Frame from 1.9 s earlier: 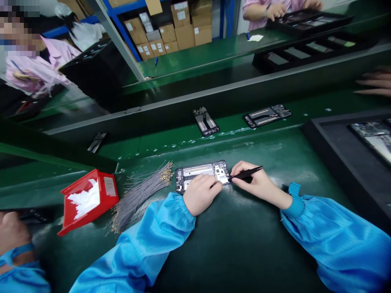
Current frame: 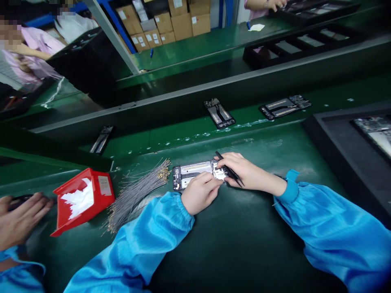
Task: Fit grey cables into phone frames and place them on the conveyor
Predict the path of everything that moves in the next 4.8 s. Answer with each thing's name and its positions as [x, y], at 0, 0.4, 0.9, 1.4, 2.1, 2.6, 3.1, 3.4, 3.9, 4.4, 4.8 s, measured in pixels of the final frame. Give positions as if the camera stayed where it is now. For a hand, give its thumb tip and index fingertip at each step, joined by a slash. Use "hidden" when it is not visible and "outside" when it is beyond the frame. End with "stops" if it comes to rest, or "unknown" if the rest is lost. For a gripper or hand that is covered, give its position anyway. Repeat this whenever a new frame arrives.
black tweezers: [230, 170] [228, 167] [226, 166] [226, 167] [222, 166] [217, 166] [218, 169] [215, 169] [219, 168] [245, 134] [262, 114]
black and silver phone frame: [200, 175] [199, 174] [199, 175] [195, 176] [195, 176] [195, 176] [193, 177] [194, 177] [194, 177] [207, 122] [207, 122]
black and silver phone frame: [219, 113] [219, 113] [219, 113] [219, 113] [219, 113] [219, 113] [219, 113] [219, 113] [219, 113] [251, 102] [254, 105]
left hand: [219, 185]/[224, 183] [219, 187]/[224, 185] [210, 186]/[217, 183] [206, 185]/[218, 183] [206, 185]/[215, 184] [206, 185]/[215, 187] [205, 181]/[209, 183] [204, 183]/[208, 185] [205, 184]/[208, 186] [202, 182]/[206, 181] [181, 190]/[183, 187]
right hand: [227, 177]/[217, 168] [228, 176]/[216, 167] [227, 176]/[216, 167] [225, 177]/[217, 166] [220, 177]/[215, 165] [217, 178]/[213, 166] [213, 178]/[211, 169] [216, 176]/[210, 169] [213, 183]/[211, 170] [245, 119]/[248, 110] [255, 117]/[263, 110]

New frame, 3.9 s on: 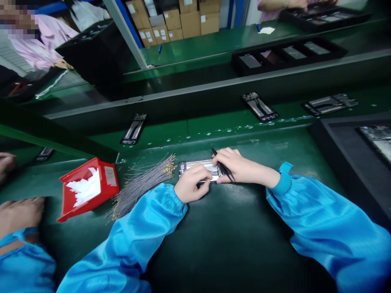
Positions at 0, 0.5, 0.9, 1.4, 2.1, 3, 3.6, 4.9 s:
black tweezers: [224, 166] [251, 135] [268, 116] [256, 132] [256, 143] [220, 156] [218, 161] [215, 173]
black and silver phone frame: [206, 171] [219, 119] stops
black and silver phone frame: [260, 107] [260, 103] [262, 106] [253, 116] [257, 127] [232, 164] [233, 167] [232, 168]
left hand: [209, 181]/[212, 183] [207, 179]/[211, 178] [185, 186]/[187, 183] [187, 186]/[188, 190] [198, 171]/[200, 172] [202, 173]/[202, 176] stops
right hand: [217, 180]/[215, 168] [251, 120]/[254, 112] [261, 119]/[269, 112] [249, 133]/[255, 125] [248, 143]/[255, 139] [213, 156]/[207, 155] [211, 167]/[210, 164] [210, 173]/[207, 174]

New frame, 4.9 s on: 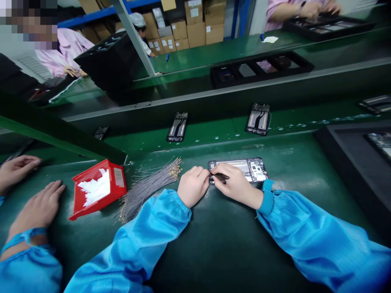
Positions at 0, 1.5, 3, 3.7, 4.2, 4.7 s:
black tweezers: [221, 177] [255, 182] [250, 193] [237, 176] [237, 177] [233, 170]
black and silver phone frame: [238, 172] [210, 174] stops
left hand: [208, 177]/[207, 179] [225, 188]/[222, 189] [224, 188]/[222, 189] [224, 181]/[226, 181] [222, 187]/[230, 187] [224, 191]/[231, 190]
right hand: [215, 177]/[213, 178] [243, 186]/[240, 184] [240, 192]/[234, 192] [234, 183]/[227, 173] stops

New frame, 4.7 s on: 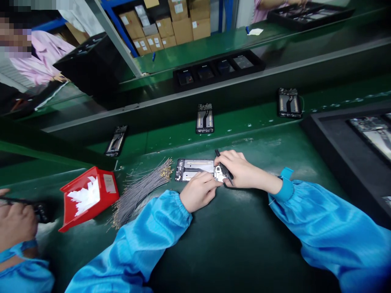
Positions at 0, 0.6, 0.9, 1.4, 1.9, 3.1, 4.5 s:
black tweezers: [224, 166] [224, 165] [221, 166] [222, 166] [218, 165] [215, 170] [237, 124]
black and silver phone frame: [203, 171] [201, 170] [200, 170] [198, 170] [197, 171] [194, 172] [225, 113]
black and silver phone frame: [205, 118] [205, 118] [205, 118] [205, 118] [205, 118] [205, 118] [238, 109]
left hand: [216, 187]/[224, 185] [209, 183]/[217, 184] [209, 183]/[217, 184] [208, 182]/[216, 183] [207, 183]/[214, 185] [204, 181]/[208, 183] [201, 178]/[206, 179]
right hand: [226, 178]/[217, 168] [225, 179]/[217, 166] [223, 178]/[216, 166] [221, 179]/[215, 165] [217, 180]/[214, 165] [212, 180]/[211, 170] [233, 125]/[243, 115]

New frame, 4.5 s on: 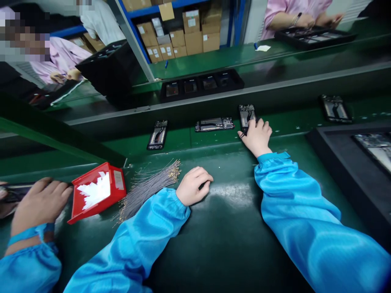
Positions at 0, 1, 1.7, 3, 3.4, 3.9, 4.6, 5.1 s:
black tweezers: [244, 132] [222, 190] [222, 170] [221, 175] [228, 170] [259, 168] [259, 179] [257, 179]
black and silver phone frame: [247, 117] [226, 164] [230, 175] [229, 175] [232, 176] [220, 178] [220, 173] [219, 173]
left hand: [208, 181]/[213, 182] [194, 184]/[194, 186] [203, 179]/[204, 181] [204, 179]/[203, 182] [201, 177]/[201, 179] [214, 193]/[210, 194] [224, 189]/[222, 189] [223, 188]/[222, 190]
right hand: [240, 132]/[250, 123] [219, 183]/[214, 180] [214, 175]/[210, 175] [213, 177]/[210, 177] [224, 171]/[220, 171] [250, 173]/[248, 172] [242, 182]/[246, 185] [241, 183]/[242, 184]

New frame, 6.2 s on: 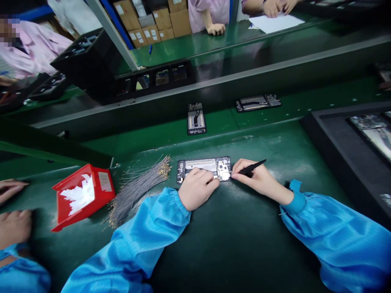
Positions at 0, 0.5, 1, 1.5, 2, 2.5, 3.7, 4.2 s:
black tweezers: [249, 169] [249, 170] [248, 177] [237, 170] [234, 171] [229, 166] stops
left hand: [216, 182]/[215, 183] [216, 182]/[215, 183] [217, 181]/[215, 183] [216, 177]/[215, 178] [216, 186]/[226, 181] [217, 187]/[226, 183] [210, 182]/[220, 181] [208, 182]/[216, 182]
right hand: [233, 175]/[236, 176] [233, 176]/[235, 178] [233, 181]/[234, 182] [230, 177]/[223, 167] [232, 176]/[221, 167] [230, 175]/[220, 165] [228, 175]/[219, 165] [221, 177]/[218, 164]

